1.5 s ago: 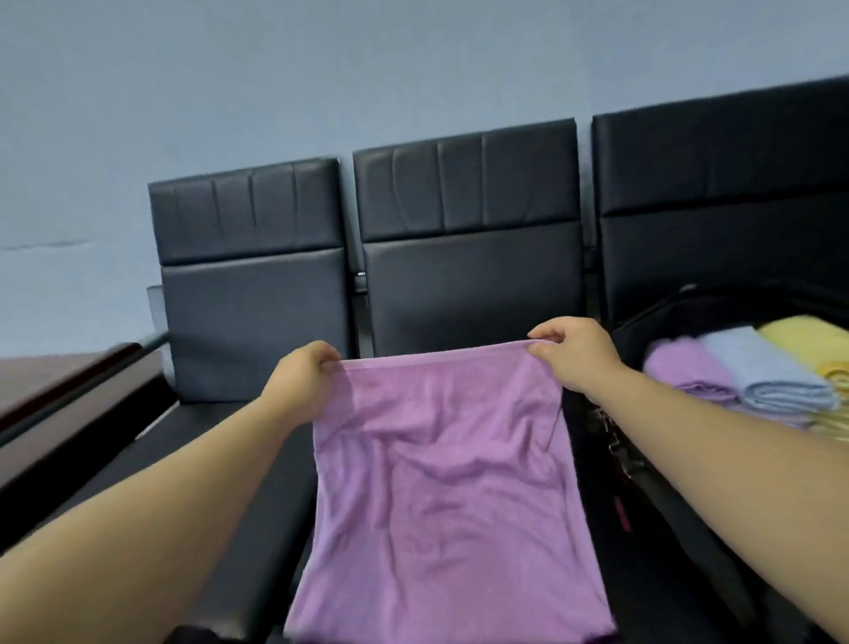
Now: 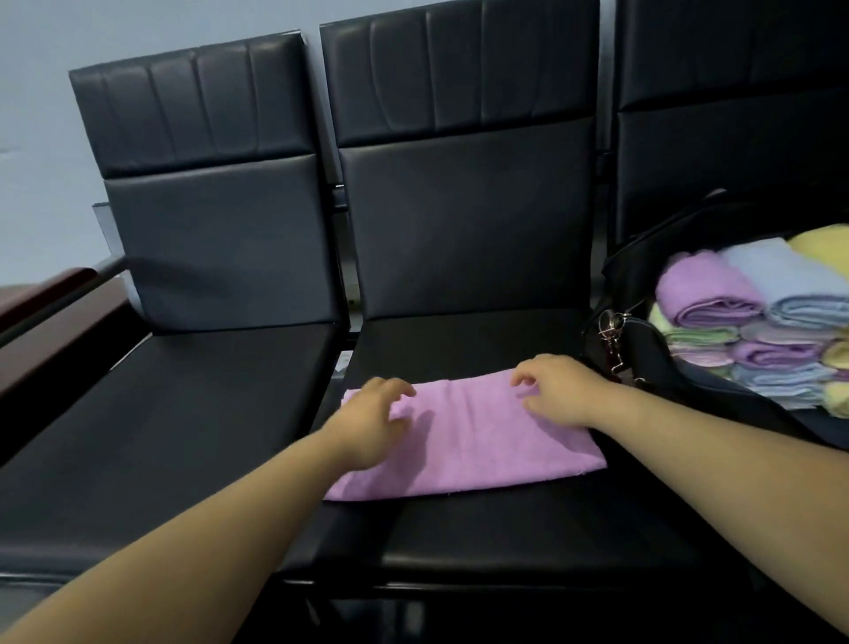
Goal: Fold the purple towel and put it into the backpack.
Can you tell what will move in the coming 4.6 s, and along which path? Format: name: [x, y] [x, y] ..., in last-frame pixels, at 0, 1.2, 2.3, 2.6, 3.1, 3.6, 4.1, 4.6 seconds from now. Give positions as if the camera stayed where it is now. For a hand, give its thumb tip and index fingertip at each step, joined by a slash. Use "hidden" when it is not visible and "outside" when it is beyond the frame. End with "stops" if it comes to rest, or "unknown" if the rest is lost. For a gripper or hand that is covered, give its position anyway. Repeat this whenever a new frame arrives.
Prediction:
purple towel: [464, 438] [497, 418] [489, 450] [506, 471] [507, 452] [515, 463] [531, 442] [835, 340]
left hand: [406, 419]/[412, 398] [437, 436]/[441, 436] [462, 506]/[467, 454] [455, 478]/[456, 436] [449, 427]/[444, 409] [454, 447]/[465, 434] [454, 418]/[479, 395] [706, 297]/[733, 240]
right hand: [529, 401]/[516, 389] [553, 464]/[543, 444] [530, 494]/[505, 455] [534, 443]/[527, 437] [546, 432]/[550, 423] [548, 464]/[503, 466] [529, 459]/[517, 439] [812, 360]/[799, 326]

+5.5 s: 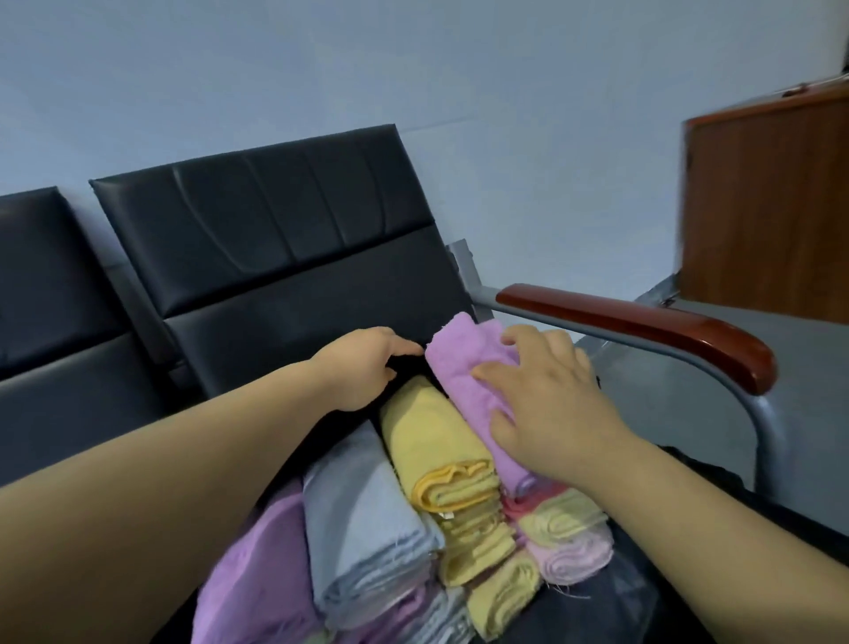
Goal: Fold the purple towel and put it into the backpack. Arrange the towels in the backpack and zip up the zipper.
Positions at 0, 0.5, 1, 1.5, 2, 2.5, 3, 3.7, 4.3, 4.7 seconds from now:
purple towel: [480, 392] [486, 396] [490, 399] [522, 449] stops
black zippered backpack: [491, 544] [489, 529] [503, 554] [502, 603] [492, 619] outside [467, 633] [457, 622] [463, 614] [475, 598]
left hand: [388, 369]/[426, 349] [380, 327]/[419, 309] [380, 352]/[425, 325] outside outside outside [157, 513]/[168, 495] [237, 558]/[218, 476] [159, 505]/[184, 459] [244, 474]/[271, 436]
right hand: [503, 413]/[480, 381] [484, 401]/[498, 387] [466, 412]/[479, 397] outside outside [379, 604]/[378, 564] [286, 510]/[291, 503] [287, 415]/[322, 378] [367, 360]/[407, 323] [400, 372]/[434, 329]

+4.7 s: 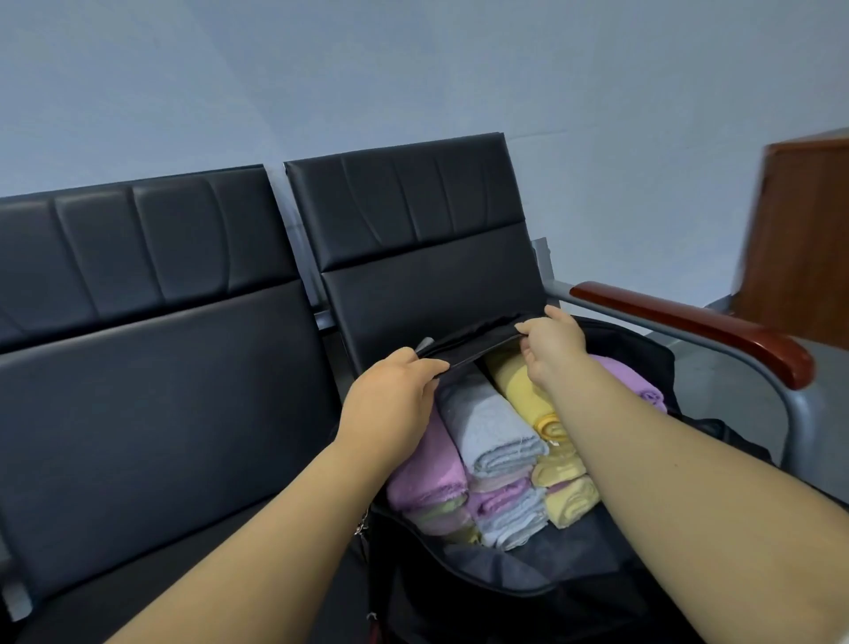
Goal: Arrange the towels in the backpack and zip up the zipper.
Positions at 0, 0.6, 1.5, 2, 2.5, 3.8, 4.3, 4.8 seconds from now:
black zippered backpack: [557, 491] [549, 501] [545, 512] [502, 532] [473, 535] [519, 535] [549, 542] [564, 526]
left hand: [434, 373]/[447, 354] [407, 368]/[418, 358] [336, 536]/[344, 519] [330, 545]/[339, 528] [325, 547]/[339, 530] [330, 518]/[337, 510] [370, 487]/[358, 454] [439, 465]/[446, 462]
right hand: [514, 332]/[538, 305] [588, 306]/[592, 297] [346, 558]/[323, 542] [343, 581]/[335, 548] [338, 566]/[322, 548] [389, 497]/[383, 487] [490, 474]/[487, 461] [501, 467]/[496, 454]

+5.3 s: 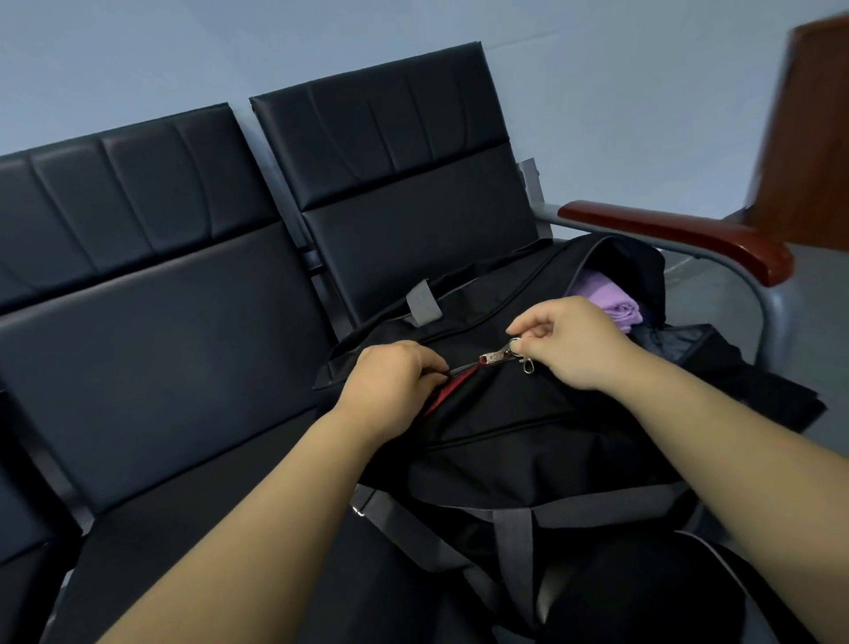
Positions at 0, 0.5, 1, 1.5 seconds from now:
left hand: [442, 372]/[451, 367] [503, 344]/[511, 331] [627, 332]/[606, 294] [606, 329]/[607, 317]
right hand: [513, 347]/[509, 338] [593, 298]/[587, 293] [656, 293]/[651, 289] [704, 310]/[706, 306]

